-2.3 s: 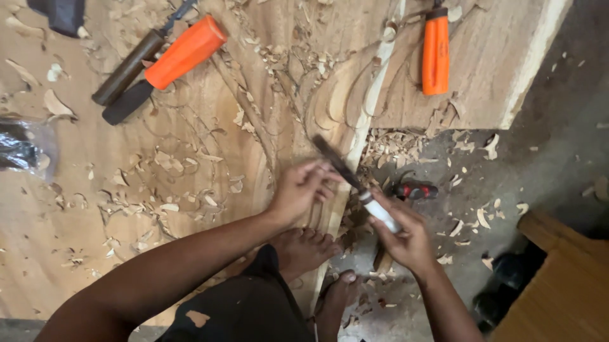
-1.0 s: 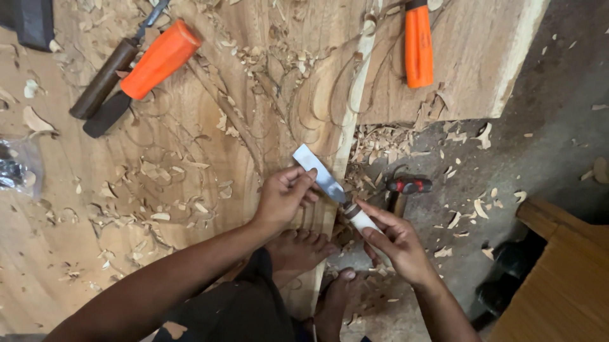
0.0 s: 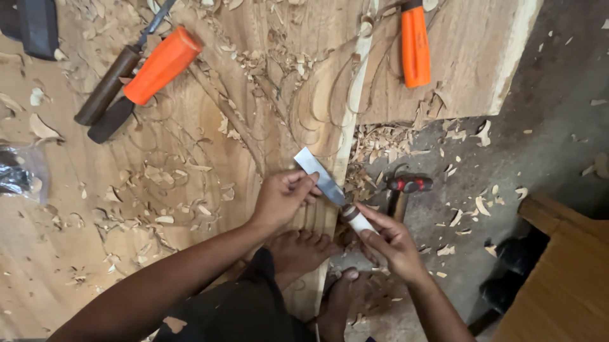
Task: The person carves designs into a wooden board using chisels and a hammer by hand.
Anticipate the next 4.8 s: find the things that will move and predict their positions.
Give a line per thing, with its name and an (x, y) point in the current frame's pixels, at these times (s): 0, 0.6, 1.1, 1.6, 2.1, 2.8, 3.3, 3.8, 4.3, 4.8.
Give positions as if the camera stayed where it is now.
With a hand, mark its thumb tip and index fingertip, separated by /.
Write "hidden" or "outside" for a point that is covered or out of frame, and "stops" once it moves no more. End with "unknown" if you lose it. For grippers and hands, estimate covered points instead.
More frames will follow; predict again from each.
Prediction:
white-handled wide chisel: (347, 209) (351, 205) (348, 214) (356, 212) (356, 211) (361, 220) (360, 215) (354, 215) (362, 226) (355, 217)
left hand: (312, 178)/(319, 183) (313, 176)/(318, 184) (323, 182)/(330, 180) (332, 178)/(338, 180) (336, 173)/(342, 185) (337, 176)/(344, 185) (332, 171)/(340, 180) (330, 170)/(338, 179) (328, 181)/(338, 180) (329, 178)/(337, 185)
right hand: (362, 234)/(358, 203) (364, 229)/(359, 201) (356, 246)/(357, 212) (371, 241)/(368, 209) (375, 241)/(371, 210) (442, 261)/(415, 241) (459, 272)/(437, 246) (412, 241)/(395, 226) (360, 259)/(362, 229) (373, 246)/(368, 215)

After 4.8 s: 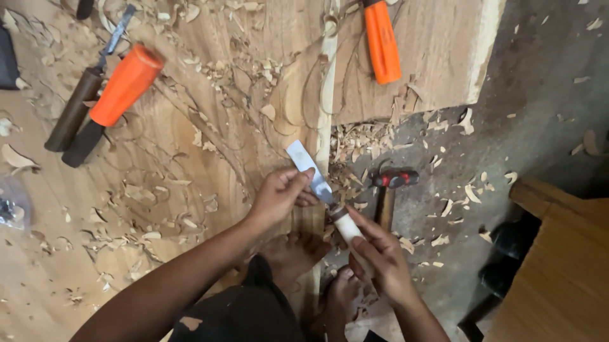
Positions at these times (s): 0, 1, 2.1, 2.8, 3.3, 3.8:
white-handled wide chisel: (336, 211) (321, 228) (300, 212) (332, 204) (338, 202) (331, 200)
left hand: (307, 174)/(317, 180) (290, 186)/(301, 188) (299, 165)/(311, 173) (301, 171)/(310, 170) (305, 161)/(313, 173) (299, 158)/(308, 166)
right hand: (355, 239)/(349, 207) (338, 258)/(336, 222) (290, 245)/(308, 212) (342, 235)/(348, 201) (358, 229)/(350, 195) (346, 225)/(339, 193)

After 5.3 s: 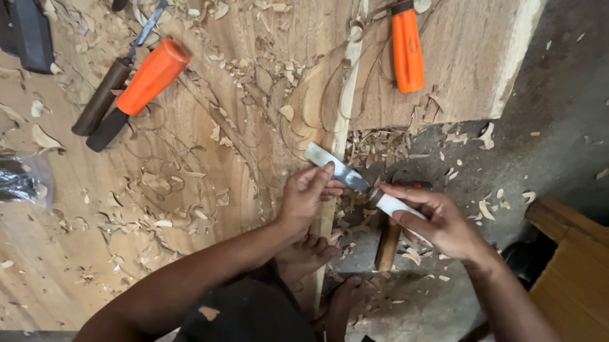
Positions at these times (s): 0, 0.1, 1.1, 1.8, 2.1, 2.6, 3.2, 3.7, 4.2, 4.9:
white-handled wide chisel: (372, 194) (368, 194) (359, 203) (397, 199) (372, 206) (371, 203) (359, 204) (337, 215) (385, 210) (361, 215)
left hand: (329, 169)/(338, 175) (326, 169)/(336, 172) (318, 167)/(328, 175) (310, 143)/(301, 124) (313, 164)/(307, 170) (333, 170)/(338, 182) (326, 172)/(333, 180) (309, 174)/(316, 181) (314, 136)/(305, 129) (331, 173)/(339, 177)
right hand: (397, 219)/(384, 192) (392, 218)/(380, 190) (455, 224)/(417, 202) (390, 237)/(403, 206) (386, 237)/(385, 206) (394, 229)/(383, 198) (380, 233)/(372, 203) (346, 250)/(348, 220) (390, 241)/(397, 209) (375, 244)/(371, 212)

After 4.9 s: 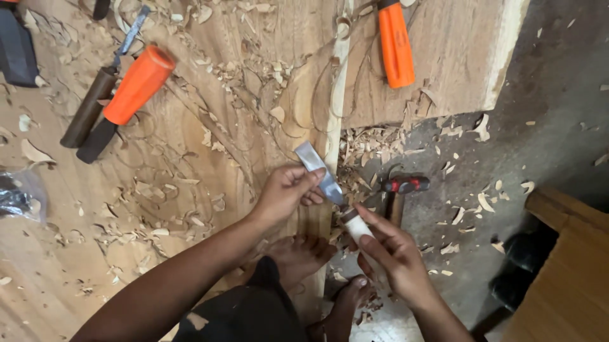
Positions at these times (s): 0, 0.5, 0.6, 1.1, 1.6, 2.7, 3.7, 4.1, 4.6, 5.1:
white-handled wide chisel: (347, 213) (343, 207) (345, 204) (337, 240) (419, 221) (385, 212) (366, 200) (368, 194) stops
left hand: (316, 172)/(324, 176) (315, 170)/(323, 173) (316, 169)/(322, 173) (303, 202)/(310, 198) (278, 200)/(282, 172) (231, 256)/(232, 234) (321, 194)/(334, 192) (320, 193)/(333, 192) (319, 187)/(334, 188) (315, 187)/(332, 190)
right hand: (362, 242)/(357, 209) (358, 234)/(353, 203) (361, 229)/(355, 199) (352, 265)/(351, 233) (407, 253)/(422, 219) (410, 244)/(403, 204) (404, 215)/(380, 186) (404, 210)/(378, 181) (399, 206)/(372, 178) (478, 165)/(442, 159)

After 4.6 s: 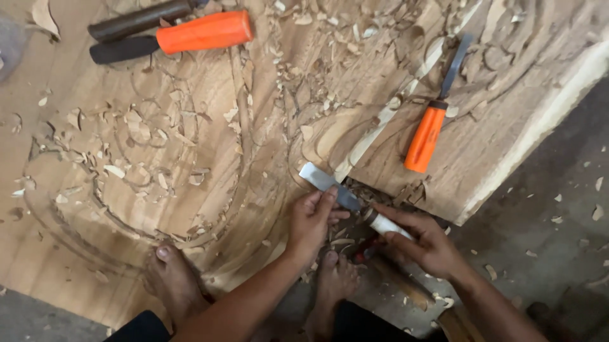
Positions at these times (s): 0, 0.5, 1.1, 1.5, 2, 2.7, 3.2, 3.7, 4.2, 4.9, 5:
white-handled wide chisel: (367, 215) (365, 214) (354, 231) (369, 230) (365, 226) (351, 229) (342, 227) (328, 227) (315, 218) (354, 219) (358, 220)
left hand: (332, 190)/(340, 198) (326, 189)/(336, 200) (319, 210)/(329, 216) (333, 204)/(342, 204) (329, 198)/(339, 202) (321, 193)/(330, 199) (314, 193)/(324, 204) (309, 189)/(318, 196) (297, 187)/(305, 186) (322, 192)/(330, 198) (324, 193)/(331, 195)
right hand: (389, 236)/(377, 205) (468, 227)/(438, 214) (371, 264)/(366, 231) (392, 254)/(383, 225) (384, 252)/(376, 223) (416, 259)/(401, 231) (420, 271)/(393, 248) (376, 285)/(351, 259) (323, 274)/(325, 263) (372, 254)/(366, 215) (376, 253)/(368, 215)

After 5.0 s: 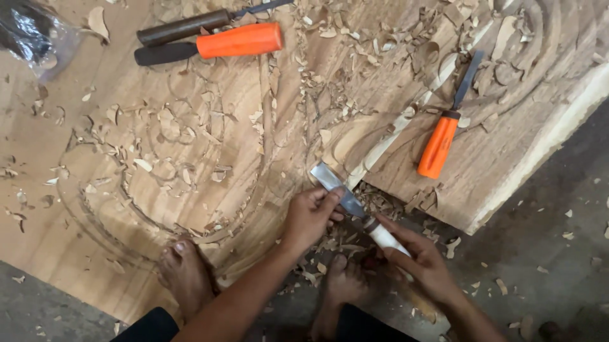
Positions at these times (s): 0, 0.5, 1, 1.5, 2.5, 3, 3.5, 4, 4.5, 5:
white-handled wide chisel: (368, 222) (361, 220) (337, 227) (304, 202) (477, 131) (485, 130) stops
red-and-black hammer with wooden handle: (398, 282) (398, 282) (398, 282) (398, 282) (398, 282) (381, 262) (393, 255) (419, 255) (416, 249) (410, 246)
orange-handled chisel with narrow dark blade: hidden hidden hidden hidden outside outside (296, 47) (289, 152) (280, 176) (277, 175)
left hand: (337, 193)/(344, 196) (335, 187)/(342, 191) (317, 187)/(329, 190) (289, 163)/(301, 160) (239, 74)/(224, 33) (278, 2)/outside unknown
right hand: (385, 252)/(379, 216) (378, 250)/(375, 219) (342, 257)/(345, 223) (306, 239)/(319, 200) (461, 172)/(490, 153) (379, 260)/(380, 245) (383, 267)/(391, 249) (396, 258)/(406, 241) (393, 252)/(402, 232) (391, 250)/(399, 232)

